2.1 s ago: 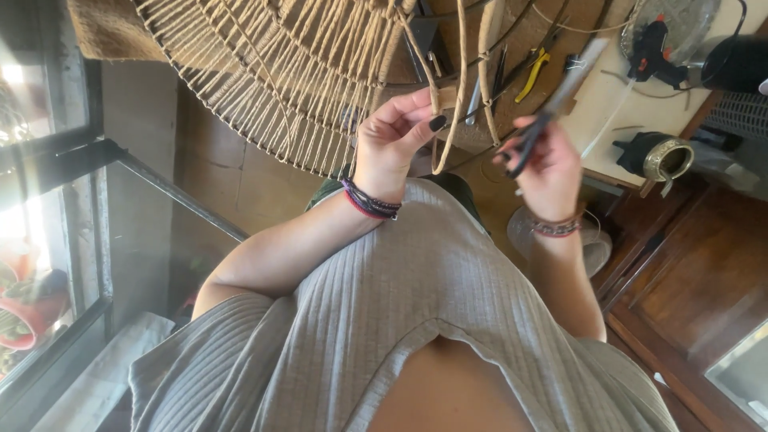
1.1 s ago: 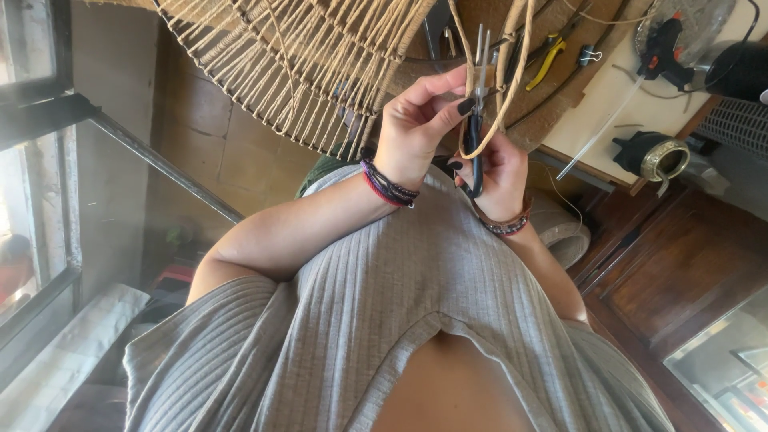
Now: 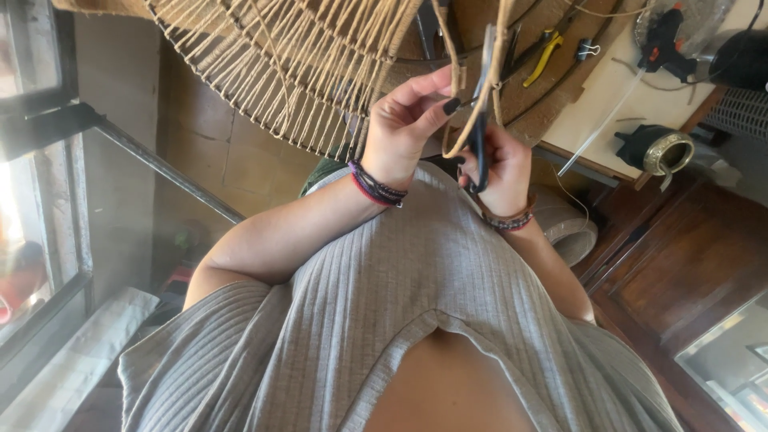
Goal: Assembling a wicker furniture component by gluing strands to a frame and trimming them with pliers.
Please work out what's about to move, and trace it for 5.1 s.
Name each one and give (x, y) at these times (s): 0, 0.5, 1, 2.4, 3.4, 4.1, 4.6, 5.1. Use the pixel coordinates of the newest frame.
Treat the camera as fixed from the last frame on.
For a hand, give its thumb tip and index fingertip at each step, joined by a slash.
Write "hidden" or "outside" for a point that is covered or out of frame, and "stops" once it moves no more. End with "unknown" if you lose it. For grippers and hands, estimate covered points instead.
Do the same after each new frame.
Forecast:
black-handled scissors: (482, 108) (555, 72) (556, 57) stops
black and orange hot glue gun: (664, 46) (664, 46) (664, 46) (745, 85) (571, 111) (566, 105) (563, 95) (564, 115)
long tan wicker strand: (449, 154) (426, 140) (423, 125) (475, 154) (467, 173) stops
left hand: (449, 111)/(450, 75) (439, 102)/(428, 53) (450, 81)/(437, 48) (472, 115)/(474, 78) (465, 125)/(470, 90) stops
right hand: (457, 157)/(466, 133) (541, 99)/(557, 87) (624, 91)/(634, 65) (727, 124)/(764, 82) (568, 131)/(605, 95) (564, 122)/(605, 88) (560, 114)/(609, 76) (562, 131)/(607, 96)

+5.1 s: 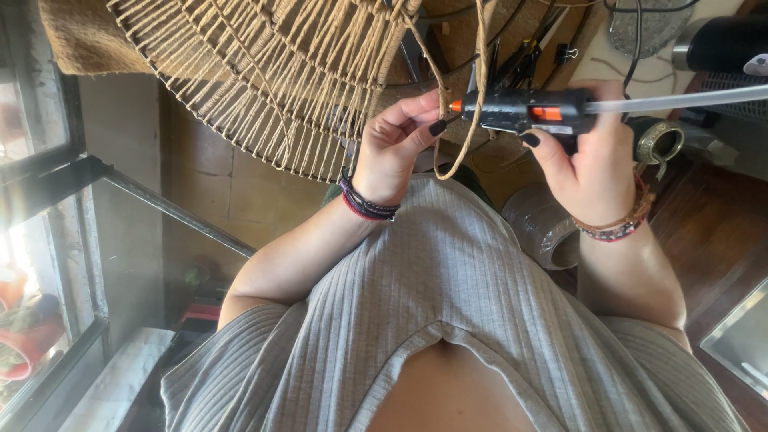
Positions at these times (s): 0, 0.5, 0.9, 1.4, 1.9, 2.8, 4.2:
black and orange hot glue gun: (530, 113) (536, 116) (528, 107) (527, 106) (611, 99) (640, 42) (641, 63)
long tan wicker strand: (443, 178) (445, 177) (444, 176) (444, 175) (439, 175) (429, 169) (467, 219)
left hand: (438, 133)/(437, 98) (439, 132)/(439, 98) (438, 130)/(437, 95) (438, 130)/(438, 95) (432, 135)/(436, 98) (423, 140)/(426, 105) (433, 154)/(453, 145)
right hand: (530, 129)/(569, 90) (537, 131)/(571, 96) (525, 123)/(561, 88) (521, 123)/(560, 87) (602, 111)/(653, 81) (687, 34)/(671, 34) (453, 224)/(446, 225)

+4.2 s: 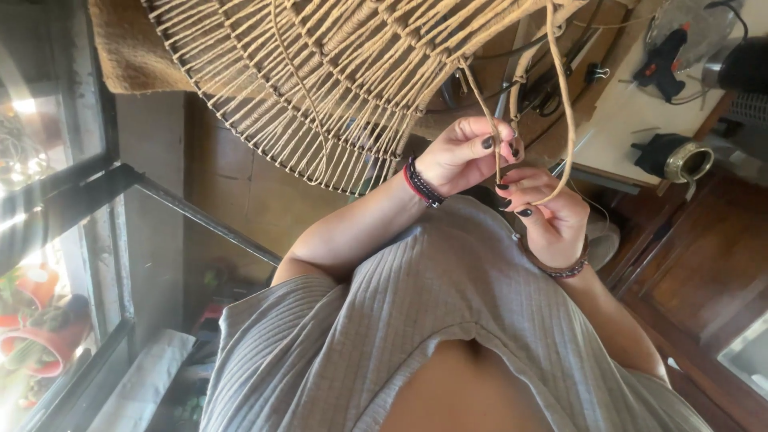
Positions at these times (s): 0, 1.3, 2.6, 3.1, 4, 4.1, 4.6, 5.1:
long tan wicker strand: (528, 202) (544, 211) (529, 192) (492, 169) (379, 151) stops
black binder clip: (596, 73) (596, 73) (596, 73) (596, 73) (571, 72) (580, 69) hidden hidden
left hand: (494, 140)/(514, 132) (482, 119)/(487, 164) (500, 101)/(487, 148) (500, 123)/(483, 156) (540, 148)/(520, 150) (544, 150)/(518, 155) (522, 257)/(513, 215) outside
right hand: (517, 204)/(505, 208) (527, 218)/(518, 217) (527, 205)/(515, 202) (567, 94)/(589, 77) (567, 72)/(579, 59) (575, 65)/(583, 53) (560, 43)/(555, 35) (464, 82)/(461, 68)

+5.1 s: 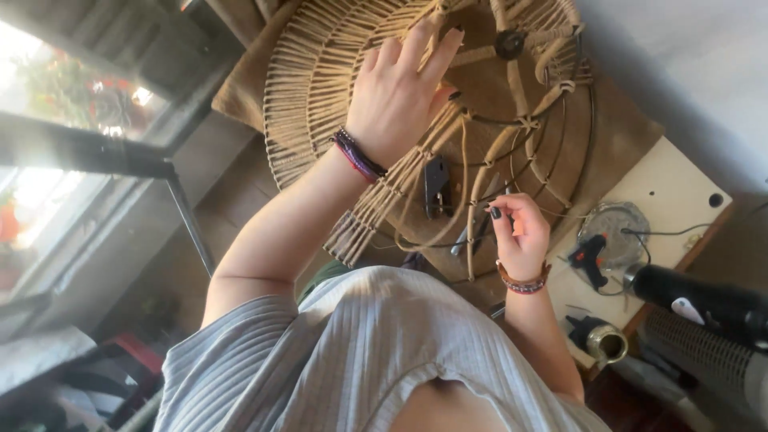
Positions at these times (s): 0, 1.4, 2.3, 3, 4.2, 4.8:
long tan wicker strand: (420, 244) (469, 216) (333, 167) (335, 181) (450, 183) (450, 194)
left hand: (443, 88)/(455, 28) (479, 138)/(477, 142) (481, 119)/(480, 137) (384, 187)/(424, 171) (447, 186)/(440, 192) (425, 147)/(444, 172)
right hand: (492, 214)/(494, 204) (507, 191)/(515, 178) (491, 167)/(491, 158) (493, 181)/(482, 176) (488, 148)/(480, 150) (466, 141)/(470, 160)

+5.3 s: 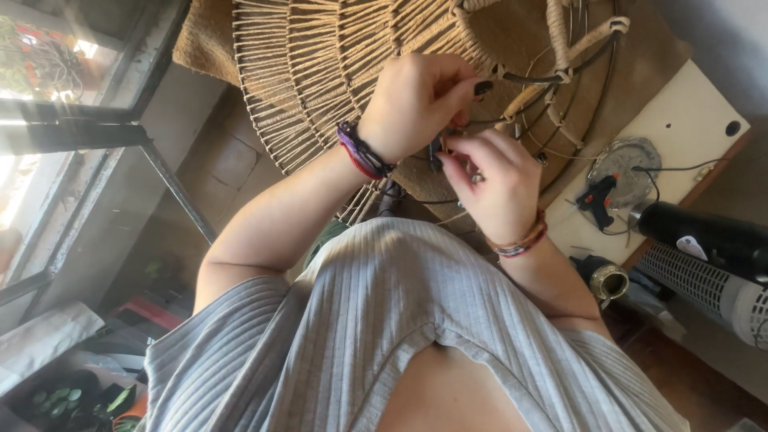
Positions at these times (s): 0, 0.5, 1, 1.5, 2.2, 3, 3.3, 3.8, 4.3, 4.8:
long tan wicker strand: (446, 144) (461, 217) (457, 133) (418, 187) (414, 194) (471, 178) (462, 170) (416, 196) (539, 116) (541, 127)
black binder clip: (475, 175) (495, 154) (514, 133) hidden hidden hidden hidden hidden hidden hidden
left hand: (465, 87)/(471, 101) (465, 103)/(482, 101) (444, 149)/(459, 124) (434, 112)/(455, 87) (463, 99)/(465, 77) (560, 53)/(522, 58) (555, 46)/(533, 51) (575, 86)/(579, 90) (470, 168)/(463, 181) (456, 180)/(457, 195)
right hand: (446, 156)/(449, 144) (501, 75)/(509, 46) (513, 123)/(500, 112) (490, 85)/(483, 70) (481, 87)/(475, 73) (507, 62)/(510, 64) (492, 70)/(503, 47) (455, 126)/(460, 103) (464, 127)/(456, 94) (543, 185)/(533, 193)

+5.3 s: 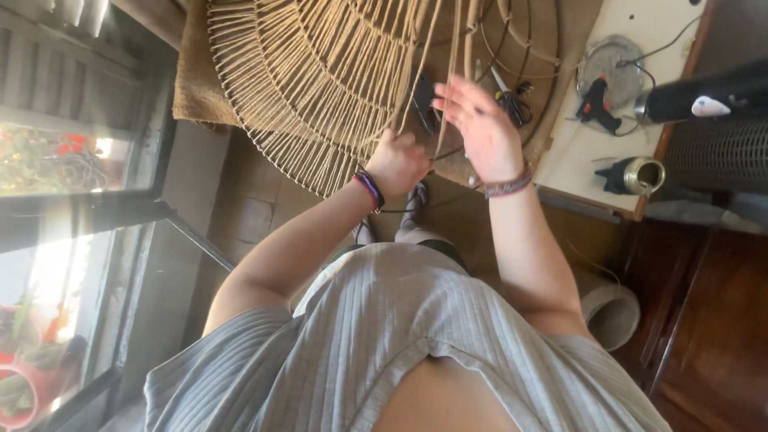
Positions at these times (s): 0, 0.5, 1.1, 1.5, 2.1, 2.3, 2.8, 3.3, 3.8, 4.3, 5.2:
long tan wicker strand: (446, 102) (462, 103) (462, 108) (478, 92) (446, 129) (450, 130) (498, 101) (427, 141) (436, 146) (482, 91) (456, 130)
left hand: (425, 165)/(421, 165) (438, 179)/(425, 176) (426, 168)/(419, 164) (428, 176)/(449, 144) (428, 162)/(461, 122) (437, 162)/(438, 171) (435, 160)/(448, 139) (431, 122)/(435, 143) (415, 154)/(438, 133) (428, 151)/(436, 147) (439, 163)/(435, 161)
right hand: (475, 113)/(453, 79) (452, 157)/(433, 145) (469, 130)/(459, 142) (484, 110)/(470, 131) (442, 171)/(445, 176) (435, 196)/(423, 198) (529, 57)/(567, 33) (420, 208)/(425, 211) (431, 219)/(436, 226) (497, 110)/(467, 120) (427, 170)/(428, 161)

